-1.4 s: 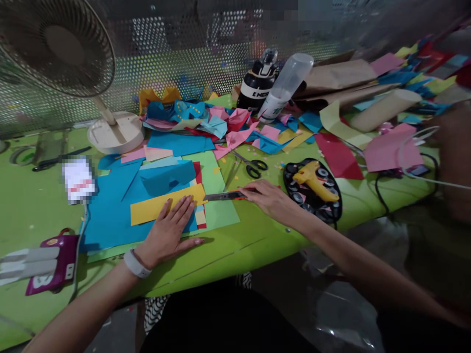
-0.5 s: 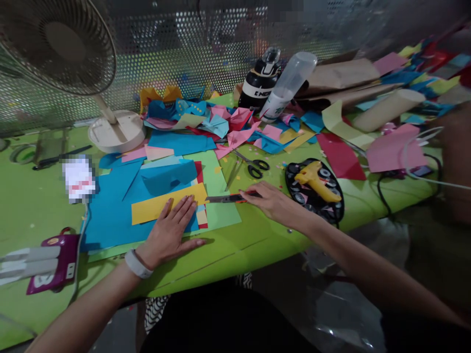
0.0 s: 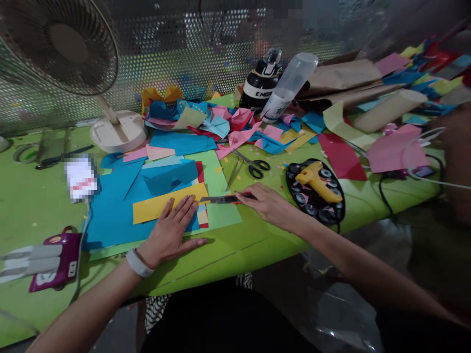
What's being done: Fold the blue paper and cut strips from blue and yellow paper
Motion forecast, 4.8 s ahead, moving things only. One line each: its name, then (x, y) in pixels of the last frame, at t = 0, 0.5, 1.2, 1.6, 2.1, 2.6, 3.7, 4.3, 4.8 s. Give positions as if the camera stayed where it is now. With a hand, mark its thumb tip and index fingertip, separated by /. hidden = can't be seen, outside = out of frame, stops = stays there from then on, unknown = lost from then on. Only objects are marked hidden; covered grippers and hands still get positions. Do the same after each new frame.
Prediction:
orange and black utility knife: (229, 199) (228, 198) (230, 198) (229, 199) (228, 200) (229, 201) (225, 203) (219, 202) (219, 204)
right hand: (252, 200)/(234, 197) (251, 200)/(233, 195) (254, 201)/(236, 196) (254, 201)/(236, 197) (254, 201)/(234, 197) (254, 202)/(233, 198) (251, 204)/(230, 200) (247, 205)/(227, 200) (247, 206)/(226, 203)

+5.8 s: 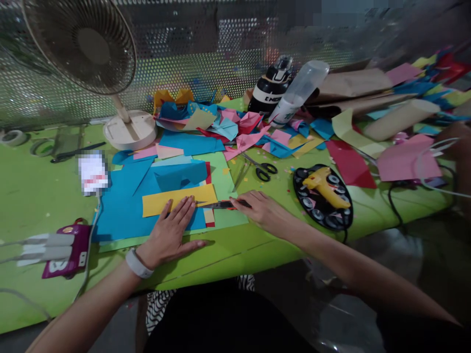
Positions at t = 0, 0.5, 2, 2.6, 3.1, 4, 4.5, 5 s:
right hand: (250, 207)/(230, 203) (235, 209)/(227, 200) (237, 204)/(224, 200) (238, 206)/(224, 202) (236, 207)/(222, 203) (233, 209)/(222, 204) (227, 211)/(222, 203) (228, 210)/(220, 202)

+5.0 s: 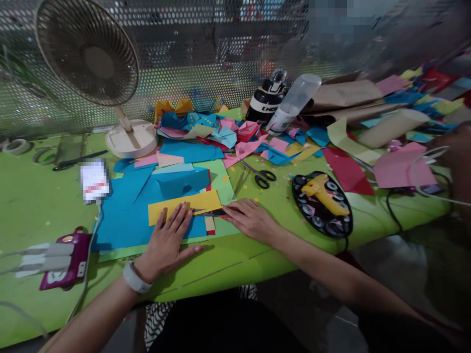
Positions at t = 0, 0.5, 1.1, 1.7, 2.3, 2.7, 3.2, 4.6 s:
left hand: (200, 248)/(196, 211) (201, 250)/(197, 211) (194, 248)/(189, 209) (196, 248)/(192, 209) (197, 250)/(193, 210) (197, 250)/(192, 210) (197, 251)/(193, 211) (193, 252)/(186, 212)

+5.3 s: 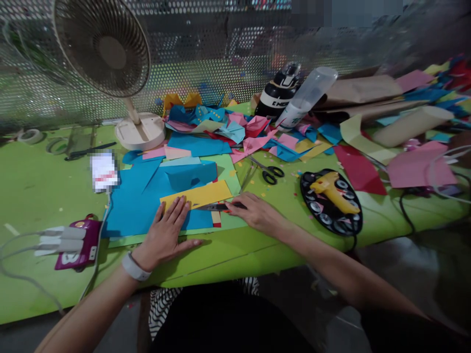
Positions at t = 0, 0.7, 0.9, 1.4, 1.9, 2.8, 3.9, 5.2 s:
orange and black utility knife: (222, 207) (219, 207) (219, 207) (217, 207) (218, 208) (212, 209) (208, 210) (203, 214)
right hand: (234, 210)/(225, 206) (232, 211)/(221, 206) (230, 211)/(221, 206) (228, 213)/(219, 207) (229, 214)/(220, 208) (227, 212)/(215, 209) (221, 214)/(212, 210) (215, 216)/(206, 213)

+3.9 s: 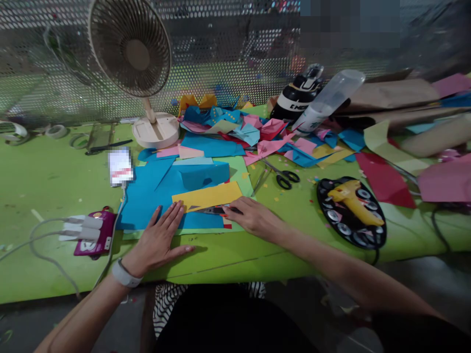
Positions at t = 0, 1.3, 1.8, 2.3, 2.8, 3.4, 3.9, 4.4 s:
orange and black utility knife: (219, 210) (214, 213) (211, 214) (209, 214) (208, 214) (208, 215) (211, 224) (218, 216)
left hand: (192, 248)/(189, 209) (192, 251)/(187, 208) (189, 251)/(185, 210) (188, 253)/(182, 209) (183, 243)/(181, 210) (184, 246)/(183, 210) (184, 243)/(183, 209) (202, 222)/(203, 197)
right hand: (232, 214)/(223, 210) (226, 216)/(217, 212) (223, 217)/(215, 213) (222, 218)/(214, 213) (220, 219)/(211, 213) (217, 221)/(210, 215) (222, 224)/(214, 220) (229, 220)/(222, 214)

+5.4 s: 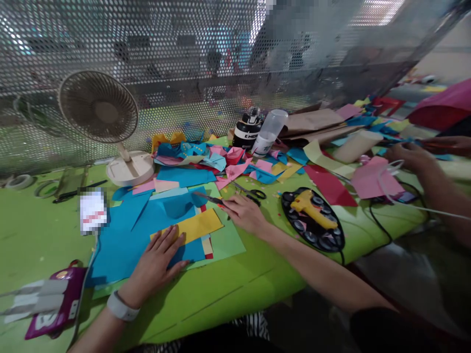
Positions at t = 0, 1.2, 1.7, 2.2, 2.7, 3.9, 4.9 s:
thin yellow paper strip: hidden (190, 246) (191, 245) (192, 237) (199, 243) (197, 244) (168, 276)
left hand: (185, 264)/(186, 235) (181, 255)/(183, 241) (179, 250)/(185, 242) (174, 248)/(181, 240) (200, 252)/(200, 250) (200, 249)/(200, 255) (196, 242)/(193, 250)
right hand: (224, 208)/(220, 203) (199, 254)/(197, 240) (206, 239)/(206, 237) (212, 237)/(212, 238) (206, 246)/(204, 247) (200, 244)/(197, 243) (248, 199)/(248, 195)

